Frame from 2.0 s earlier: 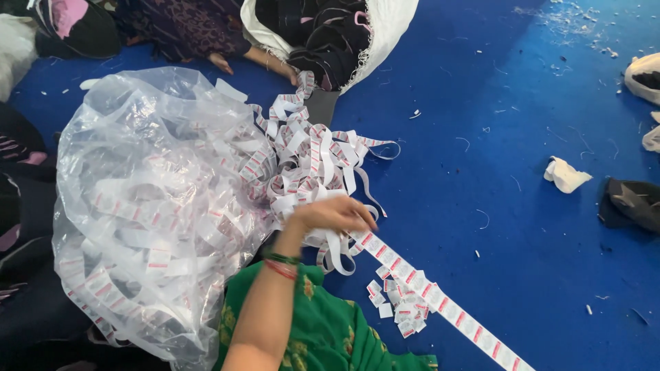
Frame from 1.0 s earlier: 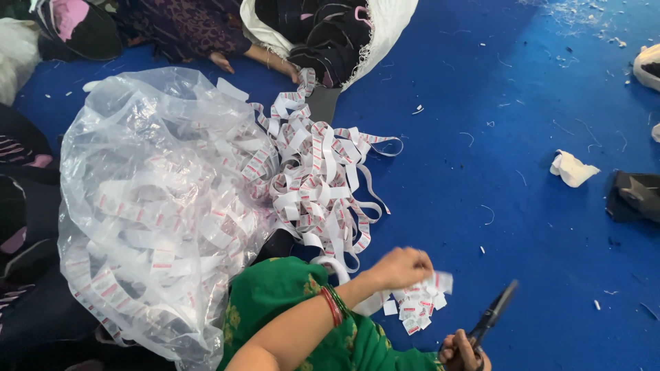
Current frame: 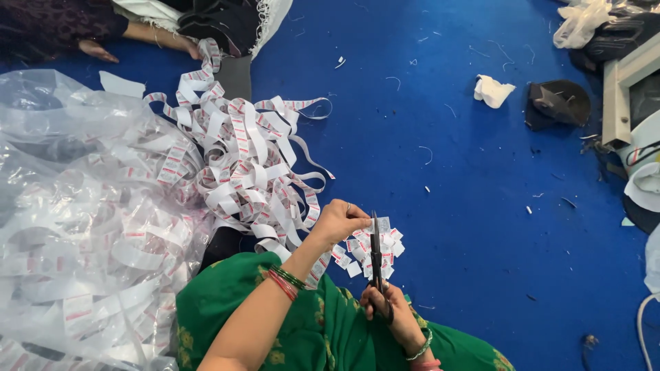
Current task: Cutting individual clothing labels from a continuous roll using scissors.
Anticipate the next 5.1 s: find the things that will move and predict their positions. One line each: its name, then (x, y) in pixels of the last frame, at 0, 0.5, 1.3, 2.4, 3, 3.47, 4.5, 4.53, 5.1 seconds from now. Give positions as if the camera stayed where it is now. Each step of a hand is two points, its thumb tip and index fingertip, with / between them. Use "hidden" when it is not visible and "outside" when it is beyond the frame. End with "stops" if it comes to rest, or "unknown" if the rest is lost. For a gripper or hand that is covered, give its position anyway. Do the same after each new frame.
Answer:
black scissors: (376, 262) (399, 260) (381, 261) (392, 266) (399, 261) (409, 263) (377, 266) (377, 264) (420, 255)
long white label strip with red print: (371, 224) (362, 256) (373, 217) (232, 160) (382, 272) (372, 222) (375, 227) (375, 226) (370, 233)
left hand: (370, 222)/(367, 221) (379, 254)/(380, 252) (368, 214)/(368, 214) (211, 130)/(215, 130) (385, 277)/(387, 272) (368, 225)/(368, 223) (372, 224)/(369, 223) (371, 224)/(369, 222) (369, 243)/(366, 241)
right hand: (369, 289)/(366, 300) (391, 276)/(380, 284) (388, 283)/(367, 293) (387, 284)/(379, 297) (400, 283)/(381, 289) (409, 279)/(390, 287) (369, 291)/(367, 302) (370, 291)/(368, 302) (407, 268)/(397, 274)

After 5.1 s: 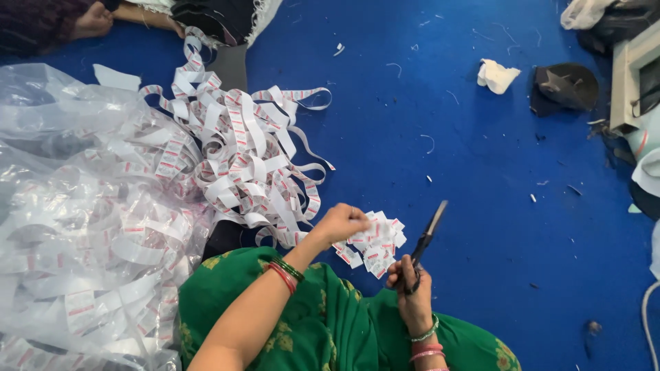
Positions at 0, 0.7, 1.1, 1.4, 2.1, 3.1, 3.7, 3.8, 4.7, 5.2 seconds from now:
black scissors: (422, 245) (378, 256) (428, 250) (381, 258) (408, 248) (392, 251) (383, 255) (378, 255) (411, 250) (377, 253)
long white label strip with red print: (371, 223) (375, 223) (383, 254) (374, 218) (376, 269) (376, 232) (374, 216) (374, 220) stops
left hand: (370, 233)/(367, 231) (371, 221)/(368, 220) (379, 256)/(378, 255) (366, 215)/(366, 215) (381, 258)/(383, 255) (376, 227)/(374, 224) (368, 213)/(368, 213) (369, 218)/(368, 216) (373, 228)/(373, 227) (368, 217)/(367, 218)
right hand: (408, 259)/(397, 265) (371, 281)/(369, 293) (405, 265)/(398, 270) (388, 274)/(367, 287) (389, 268)/(386, 272) (383, 272)/(377, 283) (391, 269)/(369, 281) (380, 273)/(365, 286) (413, 260)/(392, 270) (372, 278)/(365, 291)

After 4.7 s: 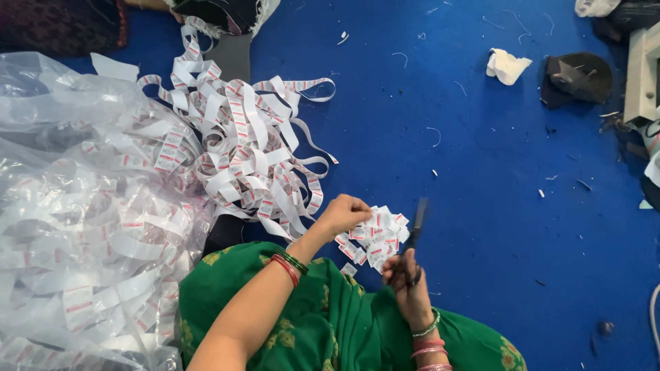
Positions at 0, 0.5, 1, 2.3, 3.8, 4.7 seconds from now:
black scissors: (411, 242) (377, 245) (433, 246) (434, 244) (387, 243) (414, 238)
long white label strip with red print: (375, 216) (374, 213) (390, 250) (381, 230) (370, 202) (377, 255)
left hand: (373, 220)/(372, 218) (368, 209)/(367, 210) (384, 252)/(382, 249) (377, 236)/(375, 233) (365, 199)/(366, 200) (383, 249)/(383, 248)
right hand: (413, 252)/(391, 262) (371, 270)/(364, 283) (411, 255)/(407, 257) (417, 252)/(409, 257) (393, 258)/(368, 268) (396, 254)/(392, 258)

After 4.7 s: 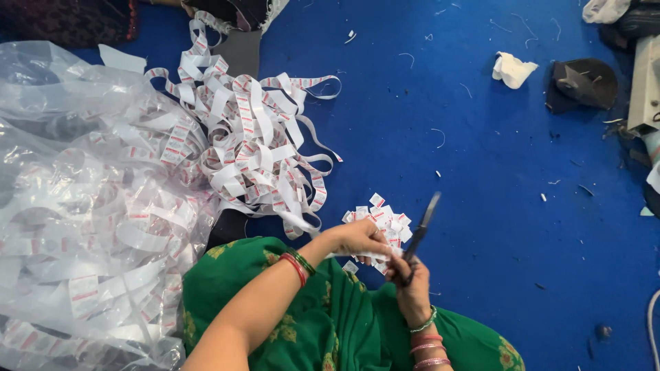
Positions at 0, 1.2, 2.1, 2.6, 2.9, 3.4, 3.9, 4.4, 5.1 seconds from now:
black scissors: (417, 238) (415, 241) (380, 247) (426, 241) (384, 247) (384, 245) (394, 244) stops
long white label strip with red print: (379, 255) (375, 260) (376, 213) (381, 217) (378, 207) (380, 213) (375, 232) (377, 205) (377, 224)
left hand: (385, 249)/(386, 248) (382, 253)/(383, 251) (373, 212)/(371, 212) (376, 221)/(373, 223) (368, 206)/(369, 206) (374, 209)/(375, 207) (379, 219)/(380, 219) (369, 202)/(371, 201) (379, 213)/(378, 214)
right hand: (398, 254)/(394, 258) (394, 259)/(392, 262) (374, 271)/(371, 283) (415, 251)/(403, 257) (388, 264)/(367, 275) (385, 265)/(370, 276) (391, 262)/(379, 271) (403, 263)/(378, 275) (395, 264)/(382, 272)

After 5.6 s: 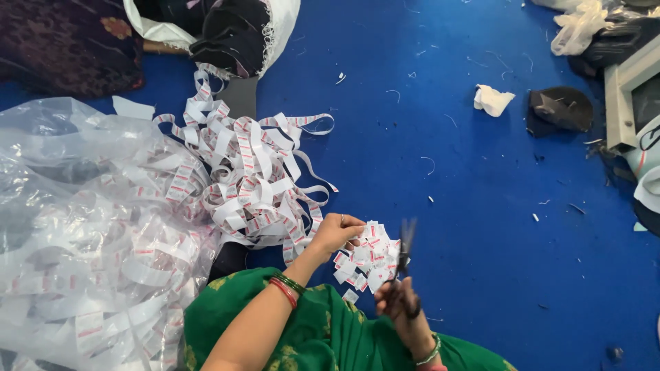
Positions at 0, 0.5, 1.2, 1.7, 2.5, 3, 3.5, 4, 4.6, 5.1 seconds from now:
black scissors: (402, 263) (372, 268) (388, 264) (387, 268) (375, 267) (424, 261) (374, 270) (419, 260) (373, 269) (401, 261)
long white label strip with red print: (369, 231) (369, 231) (367, 254) (371, 229) (371, 234) (368, 254) (369, 236) (378, 277) (369, 233) (373, 267)
left hand: (362, 228)/(365, 227) (363, 226)/(365, 225) (369, 242)/(369, 243) (368, 227)/(367, 227) (368, 231)/(366, 233) (369, 254)/(369, 253) (364, 235)/(363, 236) (381, 279)/(379, 277) (364, 231)/(363, 232) (377, 256)/(376, 256)
right hand: (411, 279)/(384, 289) (369, 290)/(362, 301) (384, 282)/(375, 291) (396, 283)/(372, 295) (368, 292)/(366, 304) (407, 272)/(399, 277) (372, 292)/(363, 304) (398, 278)/(396, 279) (373, 292)/(362, 305) (390, 281)/(379, 287)

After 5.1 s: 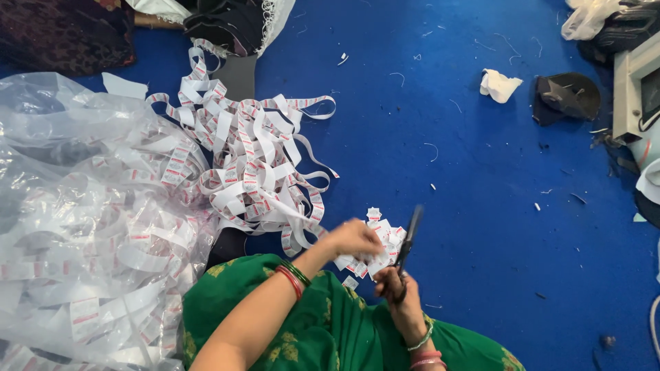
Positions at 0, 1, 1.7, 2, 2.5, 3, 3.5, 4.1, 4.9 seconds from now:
black scissors: (404, 250) (376, 260) (384, 260) (376, 261) (388, 257) (403, 253) (375, 258) (427, 251) (372, 259)
long white label strip with red print: (375, 256) (371, 224) (372, 217) (372, 225) (372, 231) (369, 221) (372, 222) (382, 257) (368, 222)
left hand: (380, 244)/(379, 245) (366, 223)/(365, 224) (365, 217)/(365, 215) (367, 221)/(367, 220) (367, 226)/(368, 223) (362, 222)/(366, 221) (367, 220)/(369, 218) (377, 261)/(377, 262) (363, 221)/(362, 221)
right hand: (392, 270)/(380, 276) (369, 283)/(369, 296) (392, 276)/(370, 288) (376, 282)/(364, 294) (377, 277)/(373, 290) (409, 268)/(385, 278) (374, 279)/(363, 290) (404, 268)/(401, 270) (366, 284)/(366, 298)

